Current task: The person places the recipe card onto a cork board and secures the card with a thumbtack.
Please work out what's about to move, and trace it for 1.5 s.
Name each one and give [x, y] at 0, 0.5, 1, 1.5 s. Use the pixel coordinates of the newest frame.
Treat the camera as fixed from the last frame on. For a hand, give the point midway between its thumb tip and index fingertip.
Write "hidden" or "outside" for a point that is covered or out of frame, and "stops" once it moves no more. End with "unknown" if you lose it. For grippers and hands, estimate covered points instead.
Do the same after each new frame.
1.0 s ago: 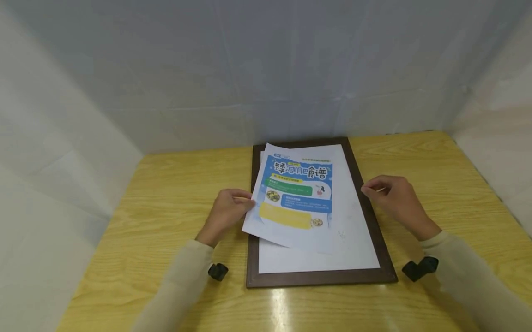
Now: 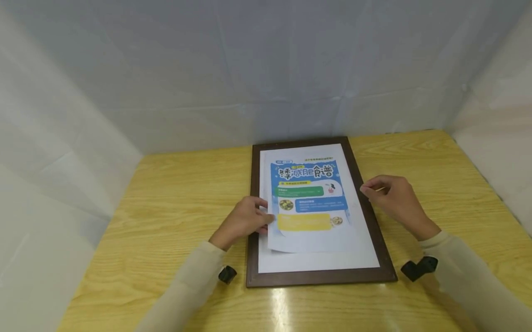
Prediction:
small metal thumbtack: [362, 188] [353, 189] [341, 186] [326, 183]
right hand: [352, 188] [344, 189] [332, 187] [318, 184]

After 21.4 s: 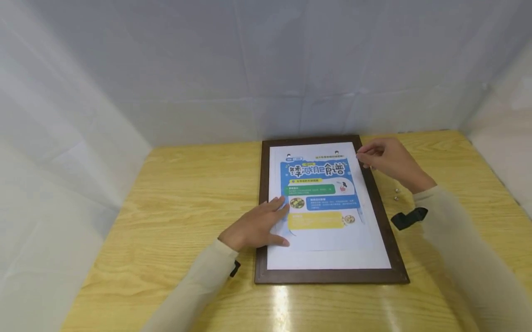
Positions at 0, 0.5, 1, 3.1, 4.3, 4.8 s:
small metal thumbtack: [396, 190] [396, 190] [397, 190] [310, 223] [295, 227] [293, 230]

